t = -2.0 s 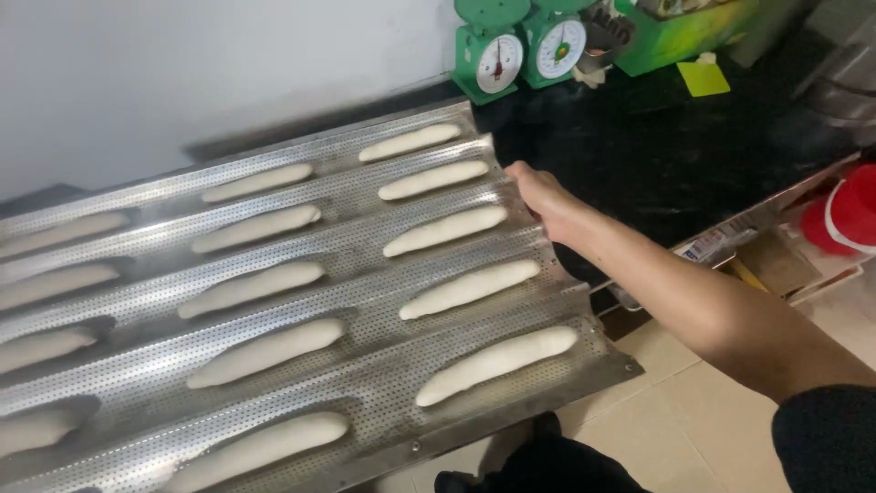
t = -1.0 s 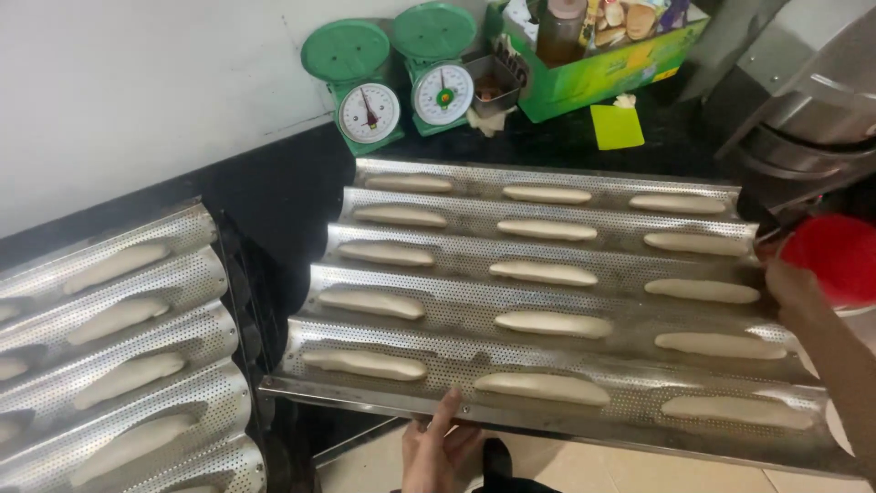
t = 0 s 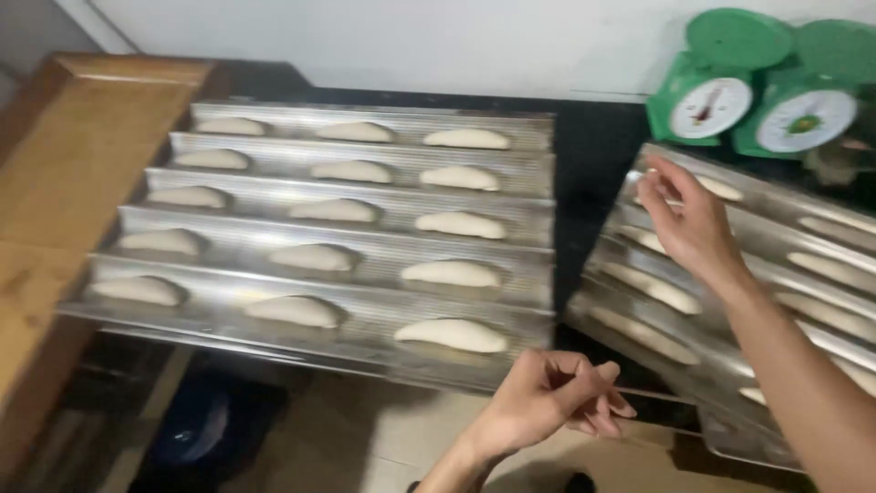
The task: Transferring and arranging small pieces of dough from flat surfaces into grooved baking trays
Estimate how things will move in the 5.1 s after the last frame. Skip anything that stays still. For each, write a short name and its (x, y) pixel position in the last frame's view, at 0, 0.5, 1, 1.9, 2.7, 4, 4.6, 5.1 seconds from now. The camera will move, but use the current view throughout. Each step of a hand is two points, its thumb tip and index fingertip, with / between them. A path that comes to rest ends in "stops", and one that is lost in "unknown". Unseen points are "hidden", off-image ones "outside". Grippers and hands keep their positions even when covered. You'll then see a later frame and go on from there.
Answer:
left hand: (612, 364)/(605, 412) (246, 232)/(263, 239) (155, 120)/(169, 125) (228, 100)/(237, 96) (220, 117)/(219, 118) (191, 143)/(204, 145) (143, 147)/(152, 152) (156, 173)/(174, 172)
right hand: (646, 182)/(648, 160) (276, 165)/(278, 156) (228, 120)/(227, 109) (222, 116)/(231, 107) (248, 115)/(255, 105) (227, 146)/(235, 140) (158, 182)/(165, 175) (182, 194)/(197, 180)

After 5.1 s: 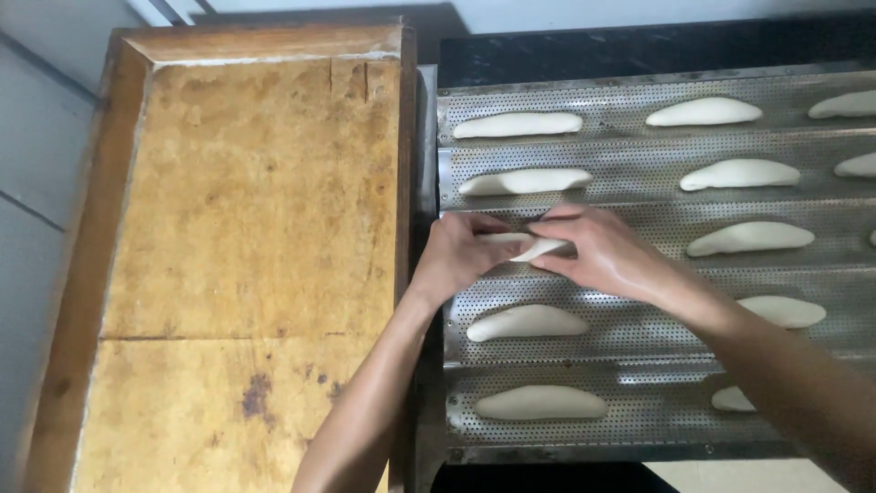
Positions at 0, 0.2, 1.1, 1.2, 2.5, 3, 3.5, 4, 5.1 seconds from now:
dough piece: (523, 246) (524, 221) (536, 276) stops
dough piece: (527, 323) (527, 323) (520, 327) (516, 328) (544, 321) (601, 315) stops
dough piece: (541, 403) (541, 403) (541, 403) (541, 403) (541, 403) (530, 406) (548, 408) (549, 402) (587, 402)
left hand: (534, 252)/(521, 238) (533, 217)/(517, 203) (490, 278)/(473, 274) (501, 301)/(484, 296) (490, 324)/(476, 313) (499, 385)/(488, 374) (551, 429)/(542, 397) (509, 408)/(509, 396) (709, 188)/(686, 215)
right hand: (540, 268)/(533, 239) (553, 240)/(534, 208) (505, 334)/(493, 313) (496, 343)/(486, 326) (604, 330)/(598, 304) (504, 423)/(499, 406) (570, 427)/(554, 396) (601, 417)/(588, 384) (710, 124)/(697, 104)

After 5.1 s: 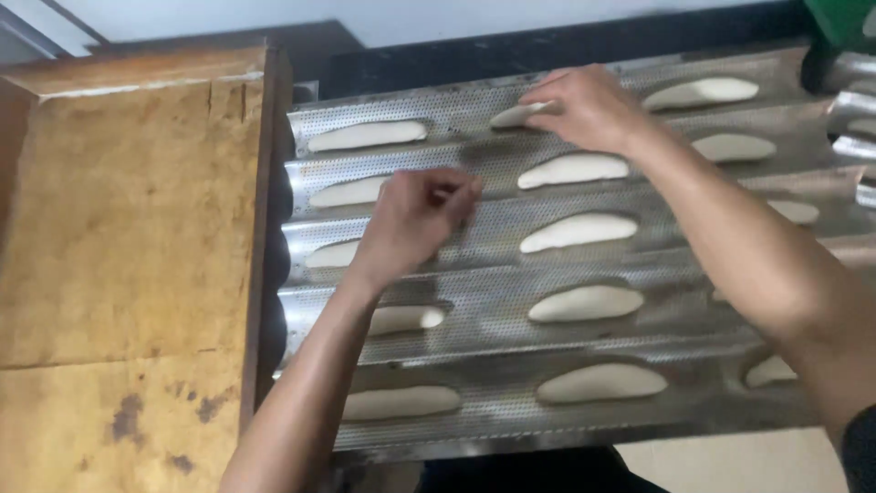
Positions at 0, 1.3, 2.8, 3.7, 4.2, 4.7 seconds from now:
dough piece: (537, 111) (565, 111) (555, 111) stops
dough piece: (579, 231) (579, 231) (579, 231) (565, 235) (587, 204) (580, 227)
left hand: (476, 184)/(465, 211) (528, 112)/(500, 119) (533, 171)/(528, 156) (566, 205)/(562, 229) (606, 200)/(584, 185) (550, 236)/(540, 224)
right hand: (532, 123)/(522, 104) (613, 109)/(605, 98) (623, 165)/(609, 149) (564, 245)/(555, 234) (623, 222)/(601, 194) (642, 230)/(628, 213)

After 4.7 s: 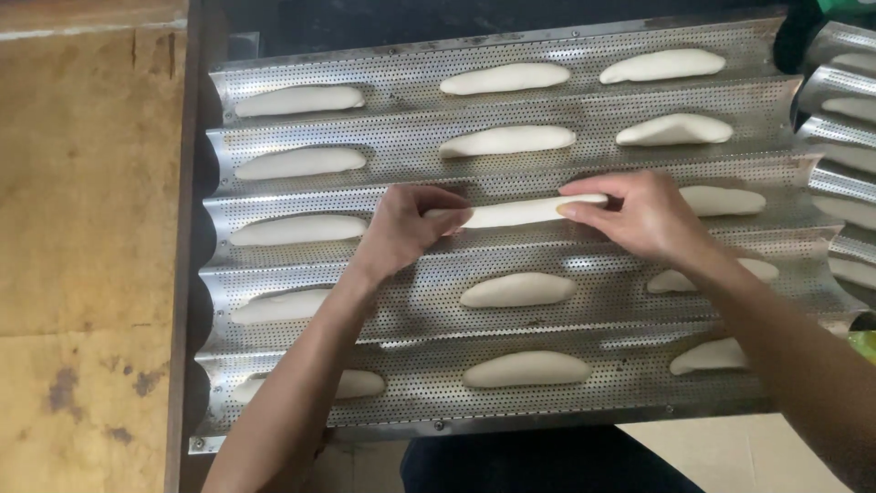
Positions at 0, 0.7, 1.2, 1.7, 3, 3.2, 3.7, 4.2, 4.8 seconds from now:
dough piece: (527, 370) (527, 370) (527, 370) (527, 370) (505, 381) (532, 380) (526, 364) (510, 372) (515, 373)
left hand: (479, 224)/(474, 209) (481, 277)/(481, 275) (533, 307)/(524, 286) (483, 296)/(480, 274) (491, 369)/(493, 370) (532, 383)/(530, 376) (500, 385)/(503, 351) (456, 385)/(443, 368) (576, 298)/(568, 286)
right hand: (577, 218)/(566, 199) (489, 311)/(483, 294) (550, 317)/(539, 277) (584, 296)/(573, 266) (492, 395)/(495, 382) (533, 407)/(517, 378) (574, 381)/(556, 343) (580, 387)/(576, 359) (667, 164)/(662, 143)

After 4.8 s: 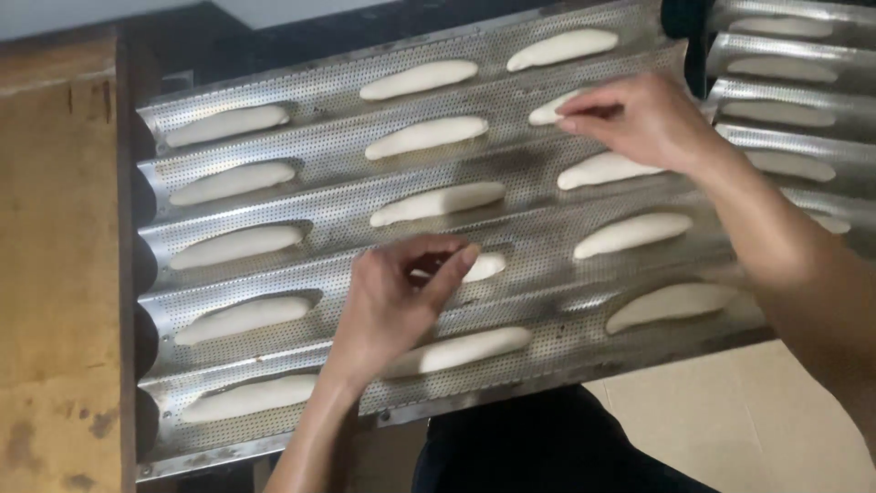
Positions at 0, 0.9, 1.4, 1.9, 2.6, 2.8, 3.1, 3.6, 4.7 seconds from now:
dough piece: (563, 49) (586, 30) (600, 38) (592, 39) stops
dough piece: (568, 107) (568, 107) (568, 107) (580, 106) (597, 73) (618, 67) (619, 83) (612, 98) (610, 95)
dough piece: (612, 168) (612, 168) (612, 168) (612, 168) (612, 168) (612, 168) (612, 168) (612, 168) (632, 152)
left hand: (475, 256)/(476, 250) (602, 13)/(583, 23) (570, 34)/(546, 45) (560, 45)/(539, 59) (626, 61)/(593, 58) (637, 53)/(609, 45) (592, 77)/(573, 72) (559, 112)/(551, 108) (652, 136)/(635, 130)
right hand: (565, 130)/(560, 112) (604, 46)/(589, 26) (642, 35)/(637, 18) (586, 94)/(572, 80) (625, 87)/(610, 66) (646, 66)/(622, 58) (669, 83)/(654, 66) (681, 82)/(668, 67) (643, 167)/(631, 151)

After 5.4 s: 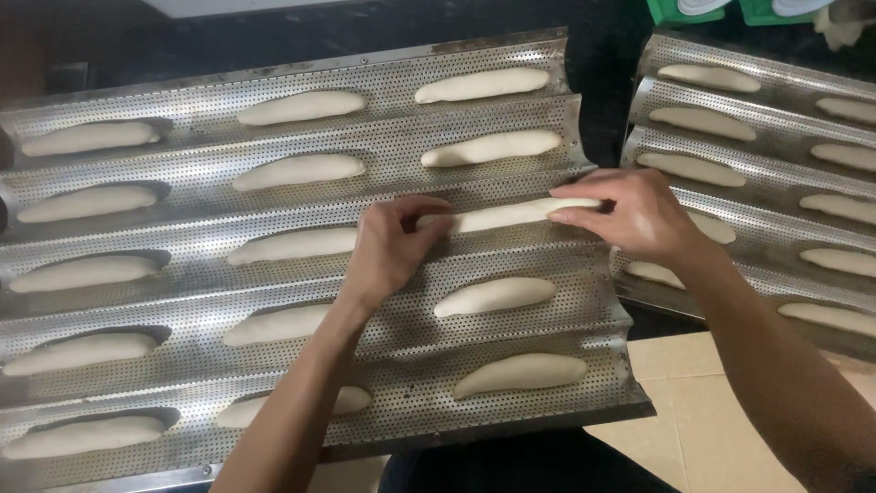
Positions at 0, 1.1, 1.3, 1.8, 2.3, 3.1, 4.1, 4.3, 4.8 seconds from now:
dough piece: (495, 296) (485, 305) (505, 295) (525, 278) (520, 290) (518, 300) stops
dough piece: (520, 374) (520, 374) (520, 374) (520, 374) (520, 374) (509, 389) (529, 379) (528, 382) (541, 385)
left hand: (459, 225)/(454, 214) (472, 285)/(478, 298) (506, 307)/(501, 297) (497, 299)/(487, 273) (457, 299)/(444, 284) (502, 380)/(510, 392) (479, 389)/(469, 371) (469, 394)/(449, 368) (487, 369)/(479, 351)
right hand: (564, 221)/(552, 197) (474, 318)/(467, 299) (517, 320)/(509, 284) (577, 293)/(563, 259) (579, 294)/(579, 267) (500, 405)/(507, 390) (599, 379)/(590, 353) (607, 380)/(596, 348) (730, 239)/(719, 219)

